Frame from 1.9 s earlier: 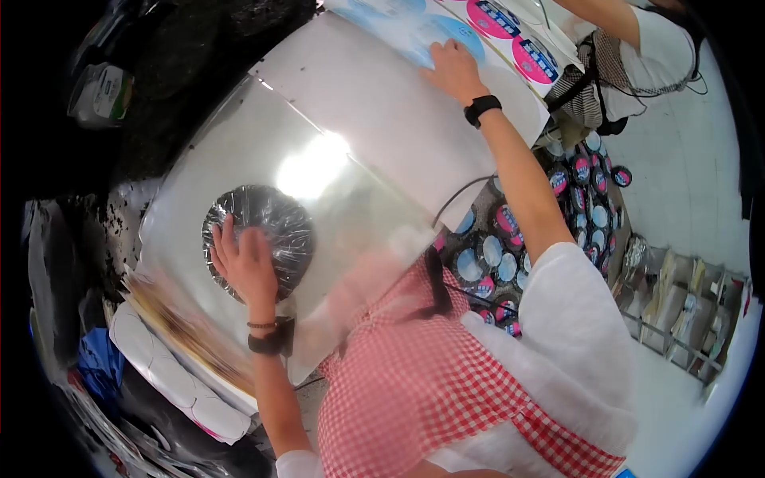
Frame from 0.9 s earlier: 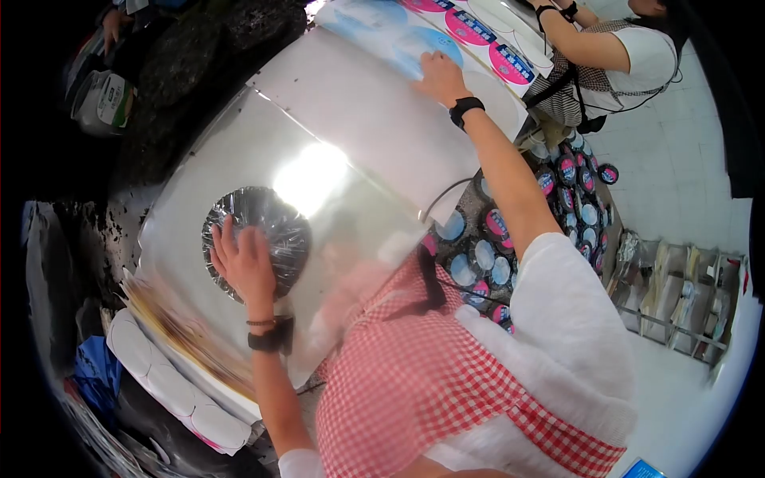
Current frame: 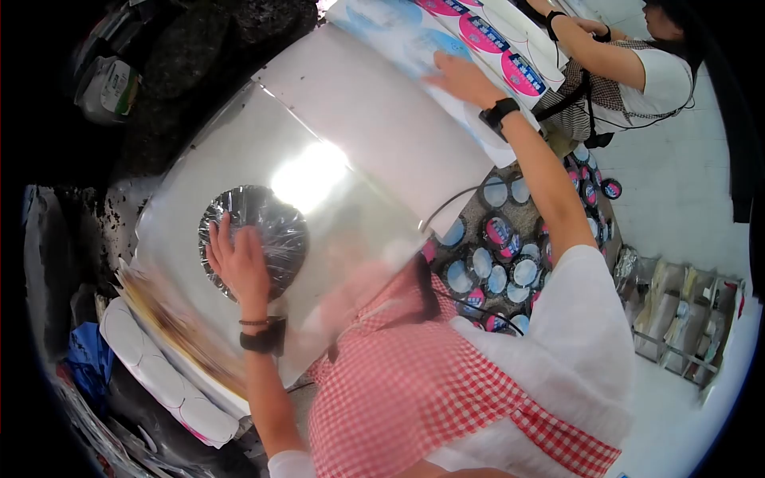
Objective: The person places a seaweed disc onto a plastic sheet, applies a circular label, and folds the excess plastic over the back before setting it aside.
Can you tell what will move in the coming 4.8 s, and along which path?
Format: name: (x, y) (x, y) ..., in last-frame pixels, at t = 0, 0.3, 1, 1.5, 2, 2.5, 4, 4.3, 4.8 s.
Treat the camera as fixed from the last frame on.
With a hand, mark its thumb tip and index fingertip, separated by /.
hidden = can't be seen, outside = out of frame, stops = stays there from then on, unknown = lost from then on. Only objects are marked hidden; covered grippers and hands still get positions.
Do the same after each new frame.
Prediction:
plastic-wrapped seaweed disc: (252, 243) (252, 243) (252, 243) (252, 243) (248, 245) (257, 230) (255, 232) (265, 217) (255, 224)
round light-blue label: (445, 55) (552, 30) (219, 265) (226, 264) (227, 276) hidden hidden hidden hidden
round pink and blue label: hidden hidden hidden hidden hidden hidden outside (131, 396) (242, 229)
left hand: (251, 233)/(248, 229) (250, 234)/(231, 217) (266, 245)/(244, 235) (200, 278)/(186, 257) (247, 281)/(218, 273) (186, 396)/(180, 397) outside (197, 421)/(195, 422) (284, 251)/(256, 220)
right hand: (428, 79)/(430, 64) (570, 43)/(561, 44) (277, 253)/(241, 251) (227, 265)/(210, 249) (292, 234)/(281, 192) (297, 283)/(269, 275) (297, 287)/(267, 276) (294, 222)/(279, 183) (296, 225)/(282, 183)

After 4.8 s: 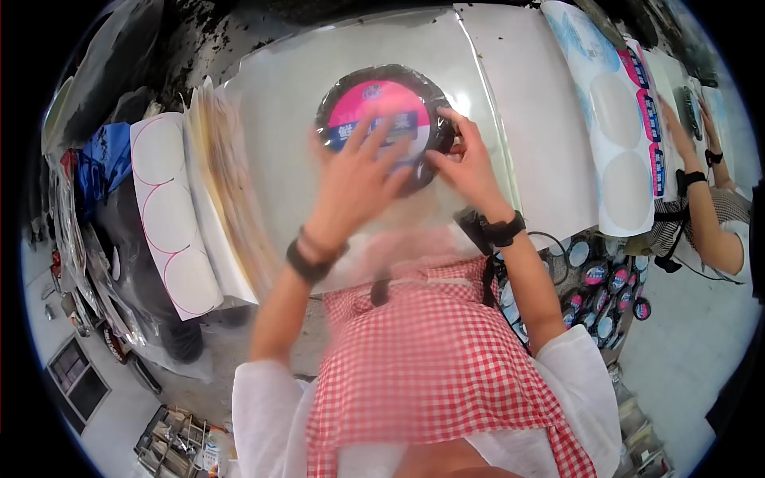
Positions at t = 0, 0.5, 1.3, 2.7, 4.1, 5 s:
plastic-wrapped seaweed disc: (385, 129) (140, 427) hidden hidden hidden hidden
dark seaweed disc: hidden hidden (393, 158) (371, 152) (368, 131) (370, 132)
clear plastic sheet: hidden (374, 157) (374, 157) (374, 178) (370, 124) (371, 132)
left hand: (405, 172)/(397, 126) (141, 375)/(104, 351) (279, 147)/(328, 119) (330, 187)/(324, 183) (372, 137)/(353, 119) (382, 150)/(359, 115)
right hand: (428, 156)/(440, 112) (426, 37)/(443, 13) (448, 166)/(440, 153) (386, 207)/(376, 186) (374, 144)/(380, 111) (368, 133)/(359, 106)

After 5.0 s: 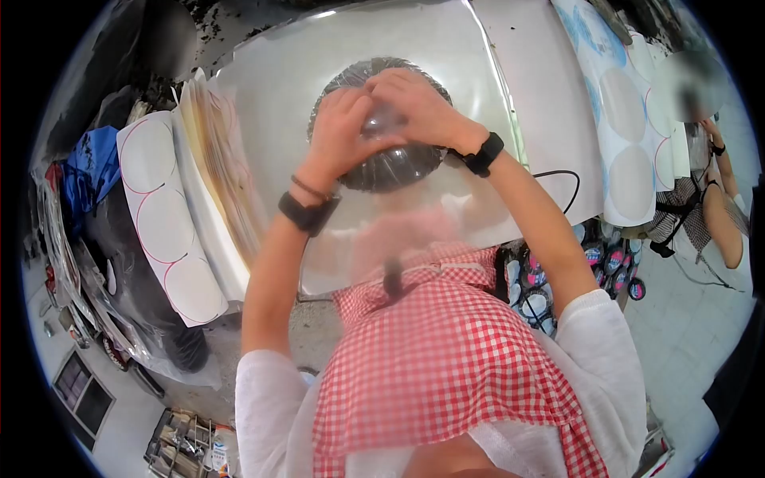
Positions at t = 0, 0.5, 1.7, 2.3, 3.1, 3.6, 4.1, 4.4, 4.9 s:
dark seaweed disc: (382, 123) (383, 124) (381, 127) (381, 127) (381, 127) (384, 126) (392, 95) (403, 119) (398, 124)
round light-blue label: (593, 33) (593, 33) (608, 16) (408, 82) (383, 121) (381, 124) hidden hidden hidden
clear plastic sheet: (382, 123) (382, 125) (381, 127) (381, 127) (381, 127) (384, 126) (392, 95) (403, 119) (398, 124)
left hand: (399, 143)/(373, 106) (385, 115)/(406, 89) (404, 113)/(387, 78) (403, 121)/(392, 96) (329, 138)/(332, 98) (289, 138)/(294, 109) (214, 210)/(194, 200) (197, 257)/(194, 257) (189, 224)/(173, 220)
right hand: (383, 125)/(374, 97) (402, 136)/(415, 88) (631, 24)/(638, 24) (439, 141)/(423, 107) (360, 120)/(354, 84) (338, 160)/(323, 128) (435, 154)/(429, 121) (406, 185)/(387, 159) (406, 182)/(386, 158)

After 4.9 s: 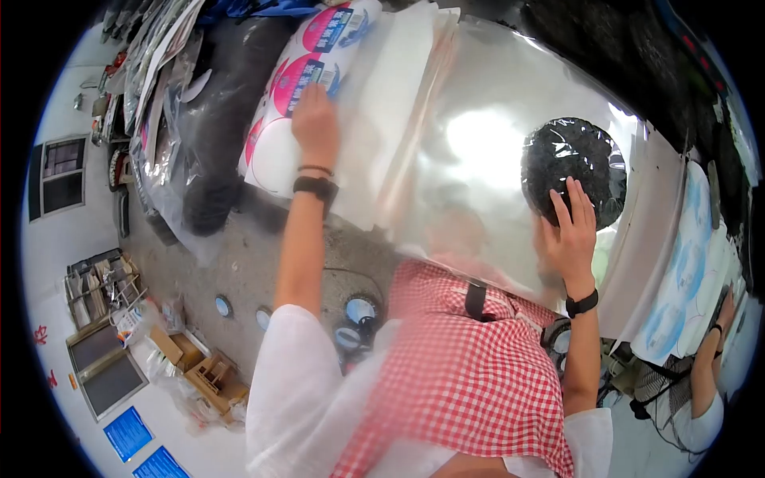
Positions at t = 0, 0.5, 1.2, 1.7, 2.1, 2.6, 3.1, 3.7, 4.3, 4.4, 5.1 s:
dark seaweed disc: (574, 174) (574, 174) (573, 173) (570, 170) (413, 97) hidden hidden hidden hidden hidden hidden
dark seaweed disc: hidden hidden hidden hidden hidden hidden (543, 180) (545, 161) stops
round pink and blue label: (304, 86) (304, 84) (536, 39) (602, 169) (452, 99) hidden hidden hidden hidden hidden hidden
clear plastic sheet: (574, 174) (574, 174) (573, 173) (570, 170) (413, 97) hidden hidden hidden hidden hidden hidden
clear plastic sheet: hidden hidden hidden hidden (532, 171) (532, 171) (532, 171) (532, 171) (523, 183) (523, 185) (533, 180)
left hand: (332, 103)/(324, 86) (333, 95)/(329, 96) (471, 151)/(483, 111) (581, 201)/(598, 172) (396, 105)/(400, 77) (500, 122)/(540, 116) (533, 161)/(518, 128) (509, 183)/(511, 158) (460, 246)/(454, 243) (459, 249)/(455, 243) (561, 200)/(554, 162)
right hand: (550, 217)/(555, 190) (550, 217)/(555, 191) (586, 211)/(620, 189) (587, 213)/(613, 185) (637, 176)/(647, 144) (670, 83)/(674, 67) (560, 240)/(572, 215) (545, 209)/(555, 178) (546, 208)/(555, 177) (546, 208)/(555, 179) (561, 224)/(559, 204)

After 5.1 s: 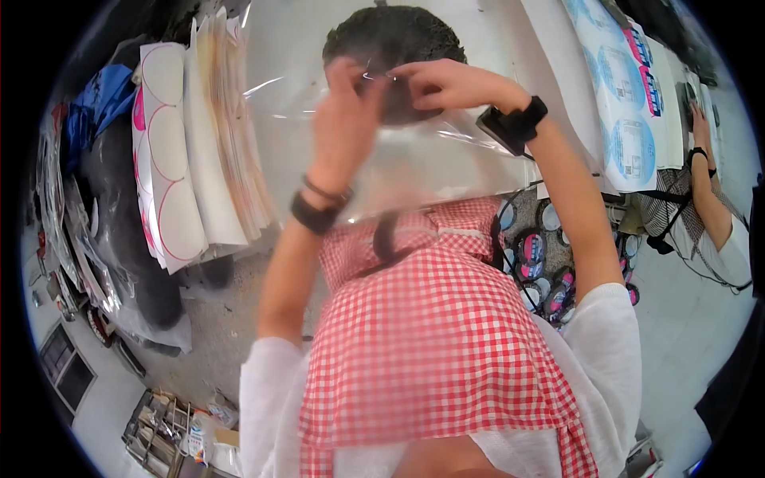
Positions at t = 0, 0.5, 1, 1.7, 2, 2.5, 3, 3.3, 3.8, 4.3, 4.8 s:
clear plastic sheet: (390, 90) (388, 63) (386, 63) (386, 55) (386, 54) (383, 59) stops
left hand: (390, 87)/(355, 59) (392, 79)/(372, 48) (392, 78)/(377, 43) (399, 66)/(381, 50) (397, 53)/(373, 36) (402, 57)/(378, 30) (401, 62)/(381, 22) (400, 36)/(395, 7) (412, 48)/(414, 34) (407, 45)/(410, 36) (407, 44)/(409, 35)
right hand: (416, 108)/(404, 92) (410, 90)/(439, 50) (412, 80)/(420, 49) (403, 73)/(405, 44) (396, 69)/(407, 34) (395, 66)/(400, 24) (384, 56)/(391, 10) (383, 61)/(386, 19) (418, 58)/(433, 29) (613, 162)/(616, 159) (615, 157)/(622, 156)

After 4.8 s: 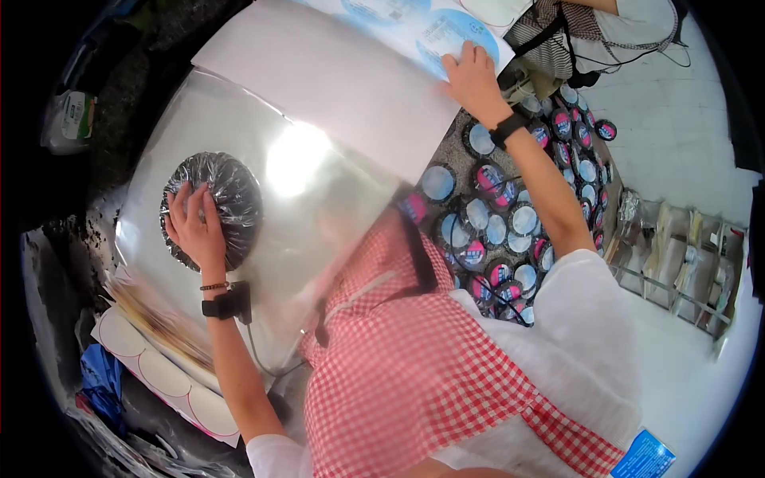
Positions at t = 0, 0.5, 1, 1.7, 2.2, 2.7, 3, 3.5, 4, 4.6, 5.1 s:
dark seaweed disc: (212, 212) (212, 212) (212, 212) (212, 212) (212, 212) (202, 207) (193, 217) (195, 211) (195, 211) (209, 197) (206, 200)
round light-blue label: (458, 42) (455, 42) (297, 45) (187, 227) (200, 223) (191, 221) hidden hidden hidden hidden hidden
round pink and blue label: hidden hidden hidden hidden hidden (128, 358) (128, 358) (128, 358) (126, 353) (89, 336) (181, 209)
clear plastic sheet: (212, 212) (212, 212) (212, 212) (212, 212) (212, 212) (202, 207) (193, 217) (195, 211) (195, 211) (209, 197) (206, 200)
left hand: (206, 195)/(202, 185) (206, 195)/(202, 184) (206, 195)/(181, 187) (221, 205)/(198, 197) (160, 283)/(150, 262) (203, 260)/(186, 251) (132, 385)/(129, 374) (139, 342)/(128, 344) (129, 345)/(130, 345) (149, 368)/(139, 368) (226, 213)/(206, 185)
right hand: (450, 71)/(454, 63) (457, 59)/(468, 53) (306, 97)/(308, 82) (178, 214)/(167, 194) (192, 246)/(170, 229) (207, 206)/(202, 159) (236, 250)/(199, 248) (242, 247)/(209, 245) (241, 247)/(209, 245) (230, 197)/(214, 155) (242, 187)/(219, 154)

